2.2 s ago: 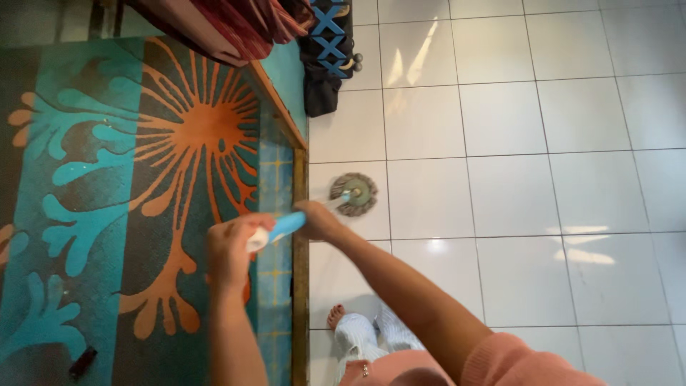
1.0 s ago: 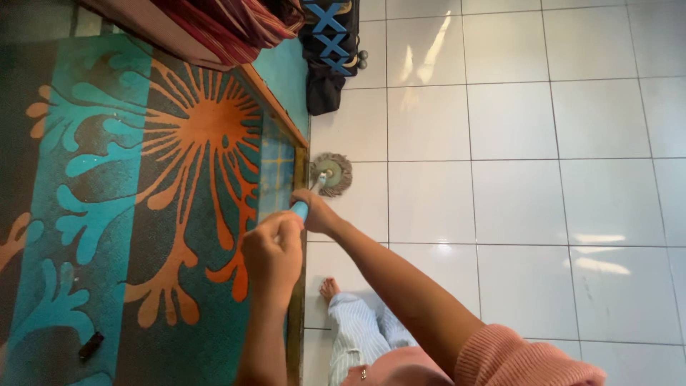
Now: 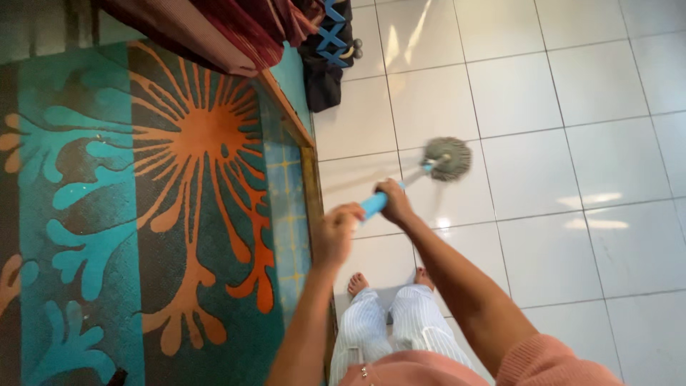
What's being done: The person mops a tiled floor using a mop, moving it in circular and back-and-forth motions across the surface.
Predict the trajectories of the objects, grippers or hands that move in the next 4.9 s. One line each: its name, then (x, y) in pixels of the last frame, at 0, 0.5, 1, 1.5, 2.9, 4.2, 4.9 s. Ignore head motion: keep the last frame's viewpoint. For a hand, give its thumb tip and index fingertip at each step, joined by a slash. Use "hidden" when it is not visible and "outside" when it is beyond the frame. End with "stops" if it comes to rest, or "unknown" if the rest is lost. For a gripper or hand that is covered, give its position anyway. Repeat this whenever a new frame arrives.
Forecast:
round spin mop with blue handle: (407, 182) (288, 204) (377, 197) (361, 198) (414, 237) (344, 242) (400, 226)
left hand: (348, 215)/(361, 218) (214, 245)/(239, 242) (319, 216)/(335, 219) (300, 197)/(311, 205) (392, 277)/(401, 274) (274, 266)/(294, 271) (339, 239)/(354, 242)
right hand: (380, 199)/(378, 194) (262, 226)/(263, 220) (358, 210)/(355, 201) (331, 203)/(332, 196) (373, 252)/(374, 242) (303, 254)/(305, 244) (373, 231)/(374, 225)

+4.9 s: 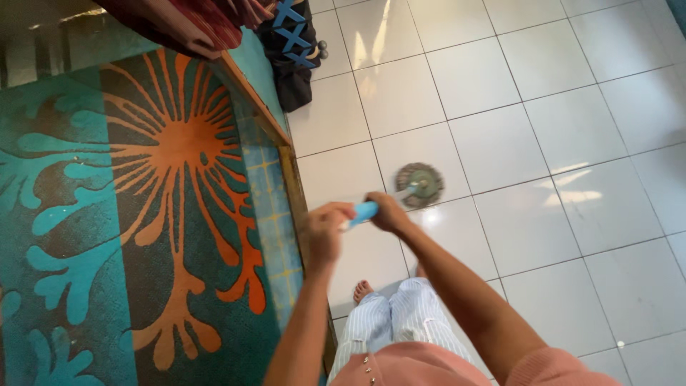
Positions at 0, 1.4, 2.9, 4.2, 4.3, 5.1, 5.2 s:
round spin mop with blue handle: (392, 199) (443, 188) (445, 190) (438, 171) (474, 160) (434, 175) (453, 168)
left hand: (338, 215)/(352, 216) (399, 217)/(414, 218) (397, 221)/(408, 222) (398, 195)/(411, 193) (444, 185)/(453, 185) (399, 192)/(411, 197) (415, 176)/(428, 183)
right hand: (366, 211)/(367, 205) (410, 203)/(411, 199) (418, 205)/(416, 200) (405, 188)/(404, 183) (441, 178)/(440, 173) (386, 196)/(381, 192) (406, 185)/(404, 182)

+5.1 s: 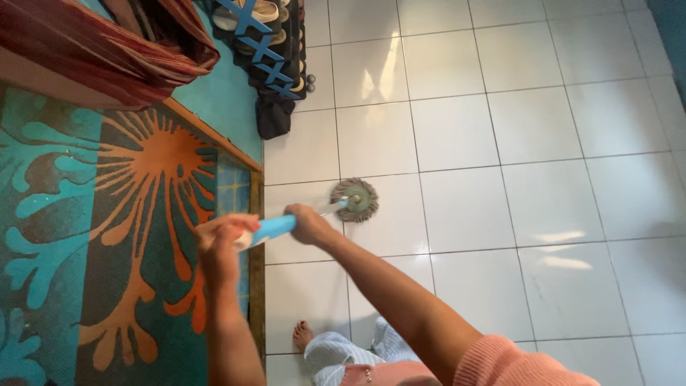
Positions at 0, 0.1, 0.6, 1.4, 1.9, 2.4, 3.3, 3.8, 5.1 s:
round spin mop with blue handle: (319, 212) (345, 208) (460, 196) (379, 221) (469, 215) (336, 235) (406, 239) (279, 250) (250, 239)
left hand: (234, 225)/(253, 231) (266, 211)/(285, 219) (414, 225)/(424, 228) (296, 213)/(315, 221) (411, 246)/(421, 248) (243, 244)/(263, 248) (332, 256)/(344, 257) (167, 269)/(187, 274) (163, 244)/(183, 249)
right hand: (291, 226)/(287, 221) (318, 218)/(315, 214) (431, 215)/(430, 208) (341, 225)/(342, 221) (436, 234)/(435, 226) (302, 248)/(301, 237) (374, 248)/(373, 243) (252, 262)/(253, 255) (241, 245)/(242, 236)

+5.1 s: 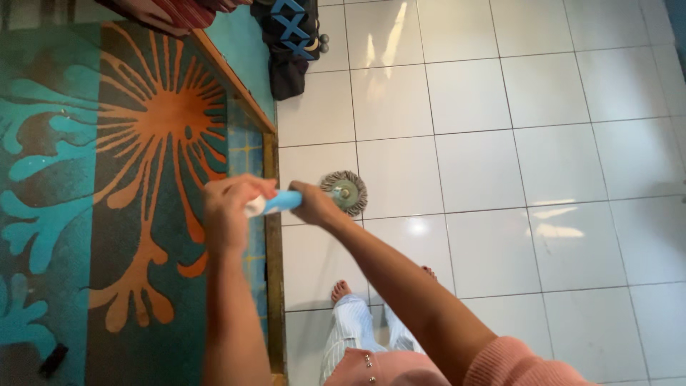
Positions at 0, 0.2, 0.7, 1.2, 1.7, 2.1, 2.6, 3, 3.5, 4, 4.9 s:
round spin mop with blue handle: (315, 196) (371, 190) (491, 195) (434, 193) (474, 169) (516, 166) (456, 172) (491, 179) (514, 199) (425, 201) (385, 203)
left hand: (251, 191)/(270, 198) (323, 183)/(338, 188) (451, 215)/(462, 218) (390, 206)/(403, 214) (429, 182)/(441, 187) (486, 193)/(496, 196) (465, 182)/(469, 185) (477, 185)/(485, 190) (478, 212)/(490, 217) (421, 195)/(423, 202) (320, 210)/(334, 219)
right hand: (290, 206)/(292, 197) (344, 196)/(346, 189) (456, 210)/(457, 202) (386, 204)/(387, 200) (431, 183)/(430, 178) (474, 186)/(474, 177) (410, 189)/(411, 180) (446, 191)/(448, 183) (470, 212)/(471, 205) (382, 212)/(384, 202) (348, 214)/(351, 209)

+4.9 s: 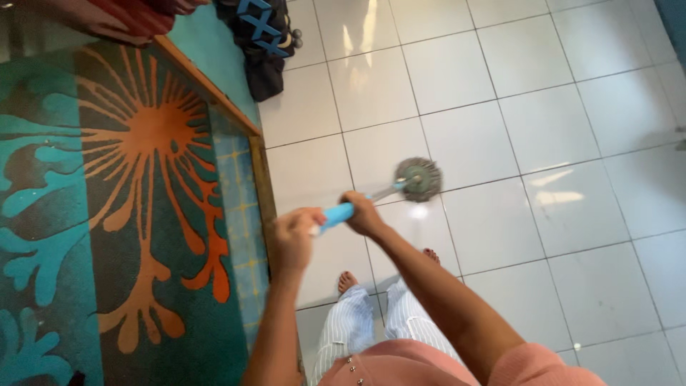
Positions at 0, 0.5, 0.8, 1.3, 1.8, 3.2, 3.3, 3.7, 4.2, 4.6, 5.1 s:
round spin mop with blue handle: (375, 197) (305, 219) (389, 205) (401, 196) (351, 202) (261, 181) (292, 173) (331, 163) (199, 187) (237, 194) (320, 192)
left hand: (307, 213)/(322, 220) (226, 238)/(249, 240) (333, 225)/(348, 230) (339, 221)/(353, 225) (282, 228)/(304, 222) (162, 206)/(187, 209) (207, 201)/(227, 203) (257, 198)/(270, 198) (88, 225)/(116, 224) (141, 217)/(166, 219) (238, 219)/(253, 222)
right hand: (342, 212)/(344, 206) (278, 231)/(281, 223) (366, 217)/(367, 211) (366, 208)/(366, 204) (320, 216)/(319, 209) (248, 203)/(246, 197) (278, 196)/(278, 189) (316, 183)/(312, 178) (183, 214)/(186, 206) (237, 210)/(234, 203) (305, 210)/(304, 203)

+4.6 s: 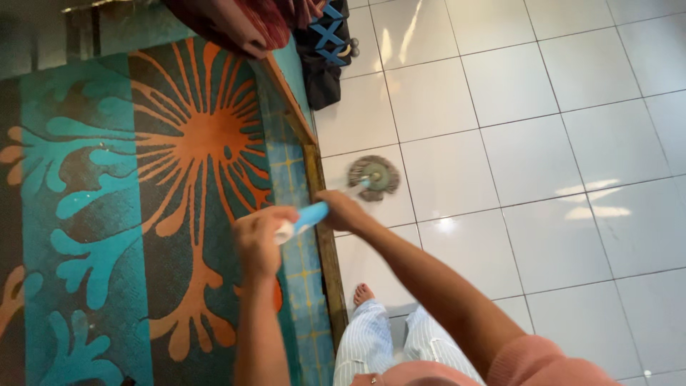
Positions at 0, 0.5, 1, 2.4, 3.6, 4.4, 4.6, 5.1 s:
round spin mop with blue handle: (339, 198) (410, 199) (315, 224) (454, 204) (510, 178) (646, 172) (657, 166) (621, 173)
left hand: (273, 217)/(294, 221) (346, 223)/(359, 227) (197, 241)/(222, 238) (414, 211)/(433, 212) (492, 164)/(495, 174) (645, 185)/(652, 186) (659, 179)/(668, 182) (641, 173)/(643, 174)
right hand: (321, 215)/(319, 208) (379, 216)/(380, 210) (265, 243)/(268, 237) (405, 214)/(401, 208) (458, 186)/(460, 182) (580, 193)/(582, 185) (587, 187)/(588, 179) (540, 190)/(536, 186)

